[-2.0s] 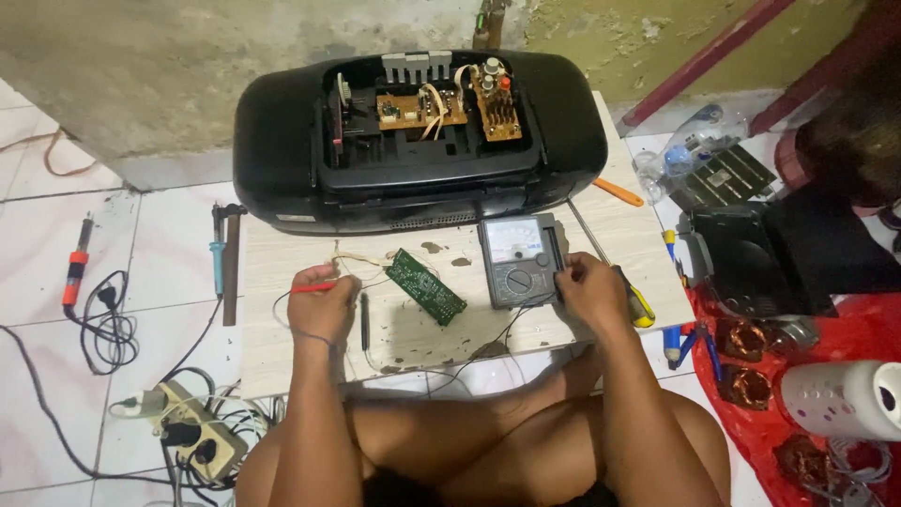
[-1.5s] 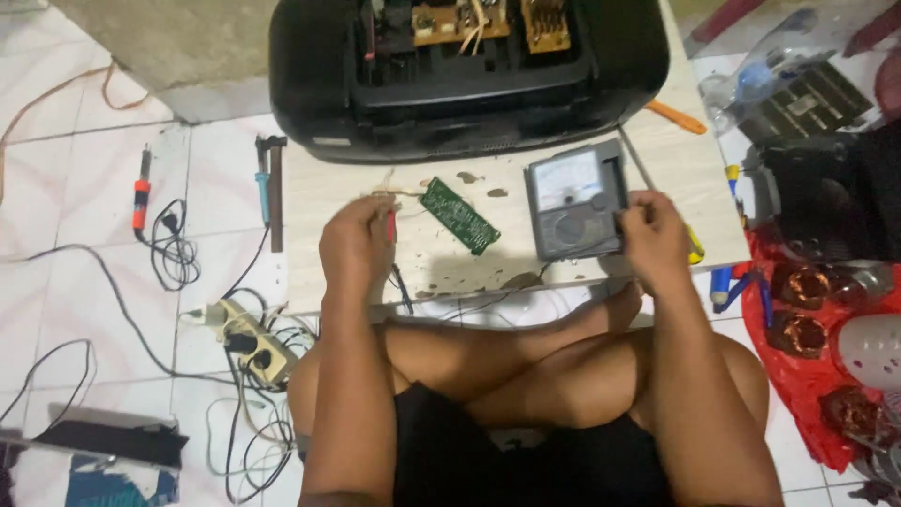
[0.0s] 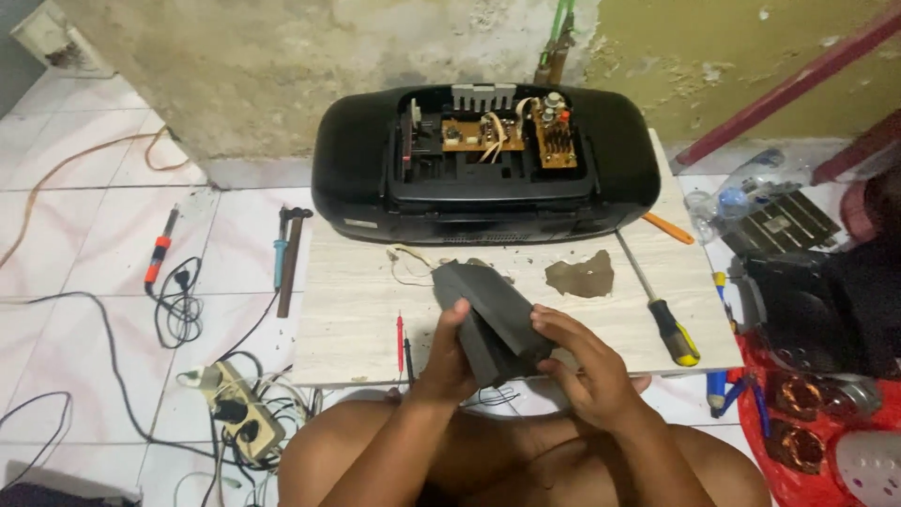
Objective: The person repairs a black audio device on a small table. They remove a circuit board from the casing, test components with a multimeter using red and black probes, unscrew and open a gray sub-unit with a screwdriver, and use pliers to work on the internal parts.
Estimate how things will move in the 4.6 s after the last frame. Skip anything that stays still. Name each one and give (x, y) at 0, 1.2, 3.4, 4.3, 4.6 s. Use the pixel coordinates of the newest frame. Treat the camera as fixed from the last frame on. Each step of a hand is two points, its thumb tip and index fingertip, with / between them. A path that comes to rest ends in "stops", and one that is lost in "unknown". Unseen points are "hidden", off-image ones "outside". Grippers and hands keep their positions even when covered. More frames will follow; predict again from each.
gray analog multimeter: (476, 335) (477, 337) (422, 315) (442, 324) (442, 330)
flat gray multimeter lid: (504, 307) (589, 294) (558, 300) stops
gray multimeter back casing: hidden (480, 337) (429, 316) (447, 325) (447, 330)
long screwdriver with black and yellow handle: (655, 303) (655, 303) (666, 392) (638, 375) (631, 361)
left hand: (460, 308)/(497, 290) (411, 313)/(476, 250) (402, 327)/(429, 238) (424, 318)/(453, 255) (429, 317)/(448, 255)
right hand: (548, 370)/(535, 328) (568, 340)/(606, 289) (798, 418)/(754, 395) (712, 416)/(715, 367) (698, 382)/(684, 347)

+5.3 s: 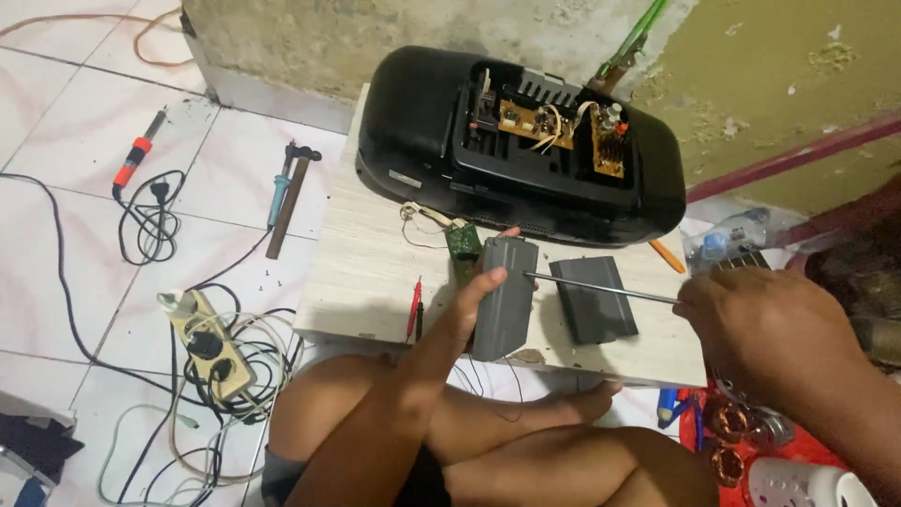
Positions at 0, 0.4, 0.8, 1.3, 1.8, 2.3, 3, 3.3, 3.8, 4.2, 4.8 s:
gray analog multimeter: (500, 299) (504, 298) (509, 298) (512, 298) (513, 300) (514, 301) (517, 305) (511, 292) (513, 292) (525, 299) (529, 298)
gray multimeter back casing: (507, 299) (510, 298) (514, 298) (519, 300) (519, 300) (520, 301) (522, 306) (516, 292) (517, 294) (528, 301) (532, 300)
long screwdriver with black and yellow handle: (704, 304) (740, 306) (745, 301) (733, 302) (741, 310) (742, 306) (743, 311) (754, 335) (675, 488) (688, 317) (663, 313)
left hand: (498, 276)/(516, 231) (501, 278)/(517, 232) (503, 275)/(519, 231) (510, 275)/(524, 231) (507, 275)/(525, 232) (510, 275)/(526, 234) (515, 264)/(531, 242) (496, 257)/(514, 229) (489, 260)/(519, 229) (497, 261)/(533, 231) (500, 261)/(535, 230)
right hand: (698, 320)/(701, 303) (678, 304)/(691, 288) (641, 305)/(662, 261) (636, 292)/(655, 289) (614, 295)/(632, 284) (604, 293)/(616, 280) (597, 292)/(587, 283) (618, 290)/(613, 282) (688, 427)/(671, 436) (685, 317)/(681, 314) (671, 303)/(675, 298)

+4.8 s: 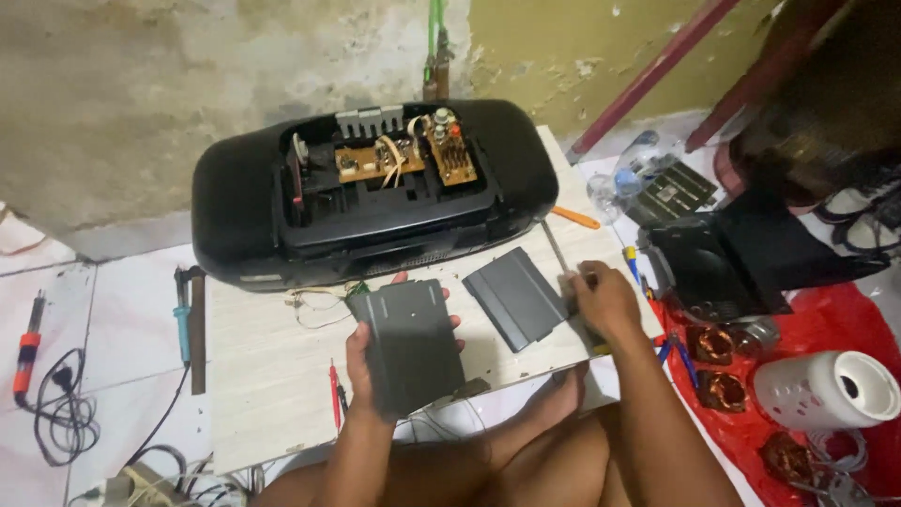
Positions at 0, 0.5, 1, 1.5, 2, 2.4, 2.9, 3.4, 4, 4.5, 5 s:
gray analog multimeter: (408, 346) (419, 350) (416, 343) (420, 350) (414, 352) (407, 351) (409, 345) (363, 342) (344, 338) (392, 360) (435, 375)
gray multimeter back casing: (412, 346) (422, 349) (425, 334) (430, 342) (429, 339) (433, 334) (471, 324) (462, 336) (501, 305) (507, 303) (490, 298)
long screwdriver with black and yellow handle: (577, 292) (559, 302) stops
left hand: (359, 325)/(397, 274) (381, 327)/(407, 279) (401, 343)/(407, 280) (408, 353)/(411, 287) (396, 352)/(404, 286) (386, 343)/(398, 285) (354, 334)/(387, 278) (298, 334)/(336, 275) (264, 341)/(308, 273) (314, 348)/(374, 279) (390, 362)/(423, 321)
right hand: (578, 281)/(585, 271) (482, 337)/(496, 287) (417, 371)/(442, 295) (423, 383)/(443, 301) (423, 378)/(444, 300) (427, 374)/(444, 303) (467, 332)/(481, 293) (494, 298)/(456, 309) (491, 328)/(511, 282) (484, 325)/(517, 277) (480, 333)/(480, 326)

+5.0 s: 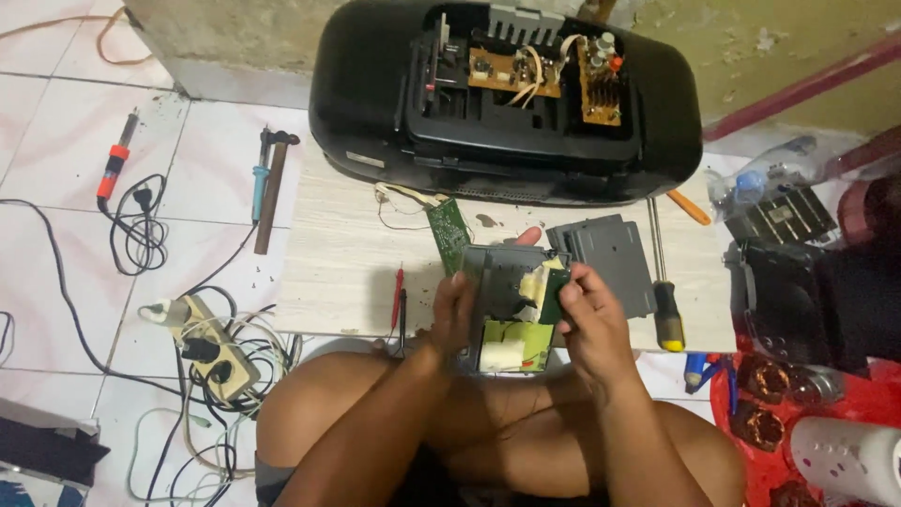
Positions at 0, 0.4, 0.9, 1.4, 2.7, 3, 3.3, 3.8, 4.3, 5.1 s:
gray analog multimeter: (510, 310) (518, 308) (520, 308) (534, 302) (536, 309) (529, 305) stops
left hand: (468, 283)/(512, 252) (457, 281)/(489, 281) (481, 291)/(520, 274) (506, 296)/(542, 234) (533, 318)/(542, 245) (523, 307)/(527, 229) (527, 303)/(529, 228) (522, 278)/(520, 223) (494, 259)/(511, 259) (519, 270)/(509, 223)
right hand: (572, 282)/(570, 275) (573, 285)/(576, 259) (560, 296)/(580, 262) (575, 298)/(589, 273) (575, 322)/(589, 287) (563, 335)/(577, 281) (572, 318)/(580, 290) (572, 298)/(571, 281) (579, 291)/(576, 261) (559, 305)/(575, 269)

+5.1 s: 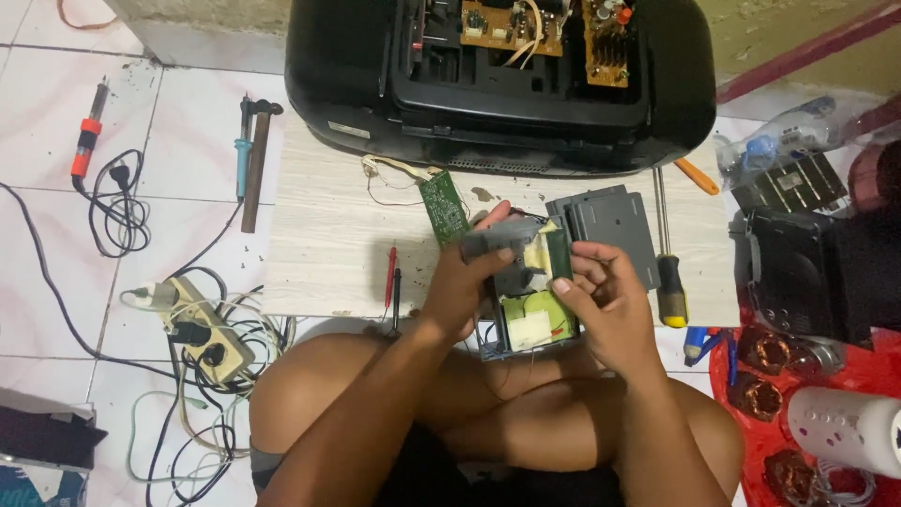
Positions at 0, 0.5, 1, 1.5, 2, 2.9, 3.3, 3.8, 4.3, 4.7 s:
gray analog multimeter: (524, 284) (525, 287) (531, 291) (534, 287) (536, 296) (529, 310) (526, 315) (523, 321) stops
left hand: (514, 252)/(504, 201) (514, 264)/(506, 201) (524, 286)/(515, 211) (530, 300)/(526, 223) (534, 298)/(537, 227) (540, 297)/(540, 230) (538, 297)/(539, 237) (542, 298)/(544, 248) stops
right hand: (557, 287)/(574, 249) (563, 292)/(569, 252) (573, 289)/(571, 260) (568, 290)/(590, 242) (559, 281)/(561, 267) (562, 287)/(558, 288) (555, 293)/(559, 287) (562, 297)/(562, 294) (553, 295)/(548, 287) (549, 299)/(553, 292)

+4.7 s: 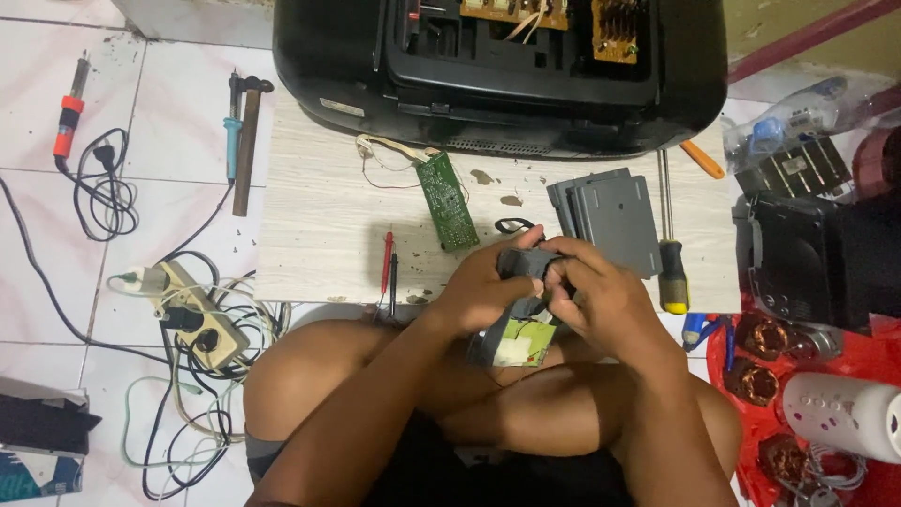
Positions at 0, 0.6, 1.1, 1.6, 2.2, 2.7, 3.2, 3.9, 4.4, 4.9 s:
gray analog multimeter: (520, 308) (518, 305) (525, 297) (530, 289) (540, 271) (533, 289) (557, 246) (565, 204) (546, 201) (515, 187)
left hand: (538, 283)/(541, 231) (532, 285)/(537, 231) (536, 279)/(533, 220) (533, 280)/(534, 211) (527, 291)/(538, 212) (532, 269)/(531, 197) (459, 188)/(517, 182) (570, 275)/(558, 274) (543, 236)/(531, 222) (516, 242)/(488, 190)
right hand: (551, 286)/(556, 279) (564, 289)/(563, 288) (564, 280)/(568, 276) (568, 275)/(591, 257) (571, 276)/(600, 229) (568, 278)/(572, 246) (612, 245)/(613, 243) (614, 243)/(621, 261) (572, 265)/(577, 265) (543, 282)/(551, 287)

